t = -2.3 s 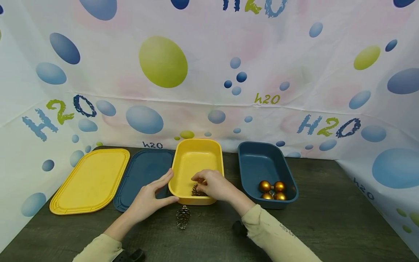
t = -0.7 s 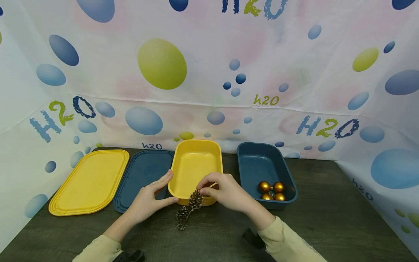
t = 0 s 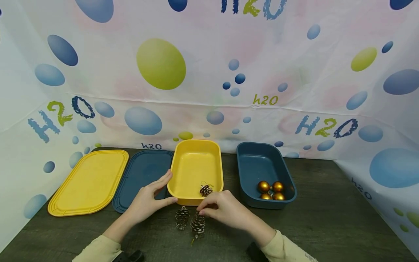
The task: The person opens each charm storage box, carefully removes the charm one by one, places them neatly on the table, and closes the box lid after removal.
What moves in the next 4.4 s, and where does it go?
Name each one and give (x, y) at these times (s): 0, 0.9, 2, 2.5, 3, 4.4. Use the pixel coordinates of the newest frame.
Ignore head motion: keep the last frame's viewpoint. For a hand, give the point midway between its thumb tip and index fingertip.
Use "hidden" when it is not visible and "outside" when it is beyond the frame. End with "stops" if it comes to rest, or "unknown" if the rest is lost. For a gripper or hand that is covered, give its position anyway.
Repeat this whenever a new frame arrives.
white-tipped pine cone ornament: (206, 191) (206, 191) (205, 191) (205, 191) (204, 189) (211, 216)
right hand: (197, 215) (199, 212) (205, 188) (204, 192) (201, 189) (211, 216)

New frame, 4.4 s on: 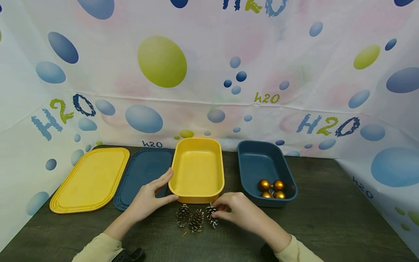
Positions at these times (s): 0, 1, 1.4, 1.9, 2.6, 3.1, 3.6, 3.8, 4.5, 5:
right hand: (211, 214) (211, 215) (226, 205) (265, 191) (286, 183) stops

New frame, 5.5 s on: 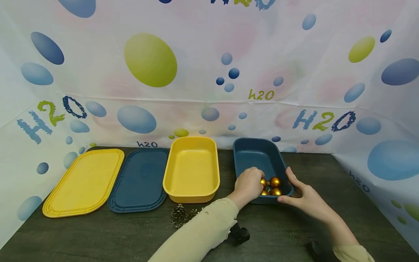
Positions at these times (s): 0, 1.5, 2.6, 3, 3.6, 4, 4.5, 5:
gold ball ornament: (263, 183) (207, 199) (173, 238) (174, 238) (173, 238) (176, 239) (177, 247) (177, 247)
left hand: (263, 182) (205, 199) (172, 238) (173, 239) (173, 238) (173, 237) (180, 220) (220, 190)

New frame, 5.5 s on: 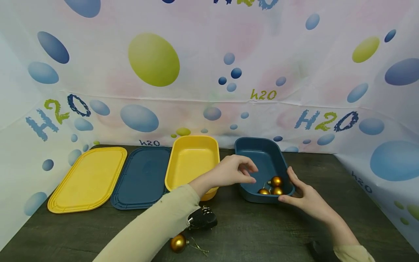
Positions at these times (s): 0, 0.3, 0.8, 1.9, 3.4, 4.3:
gold ball ornament: (263, 192) (263, 192) (266, 191) (266, 179) (166, 230) (164, 233)
left hand: (256, 179) (263, 183) (268, 189) (266, 180) (164, 230) (162, 232)

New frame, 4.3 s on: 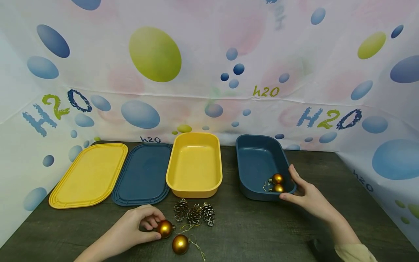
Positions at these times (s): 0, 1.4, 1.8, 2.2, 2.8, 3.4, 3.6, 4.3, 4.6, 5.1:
gold ball ornament: (278, 178) (278, 178) (278, 178) (278, 178) (278, 178) (278, 180) (278, 183) (275, 180) (275, 176) (267, 168)
left hand: (163, 229) (231, 176) (260, 172) (275, 174) (282, 175) (280, 179) (278, 181) (277, 180) (278, 176) (266, 169)

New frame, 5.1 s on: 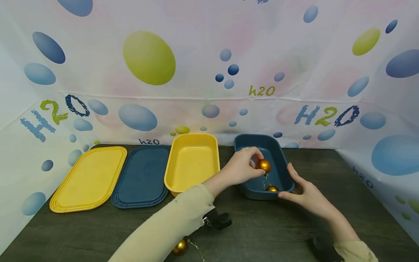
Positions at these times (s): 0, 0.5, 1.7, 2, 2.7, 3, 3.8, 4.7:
gold ball ornament: (264, 167) (221, 197) (201, 237) (202, 236) (199, 235) (197, 237) stops
left hand: (264, 168) (224, 199) (203, 239) (202, 239) (203, 235) (205, 223) (247, 175) (272, 177)

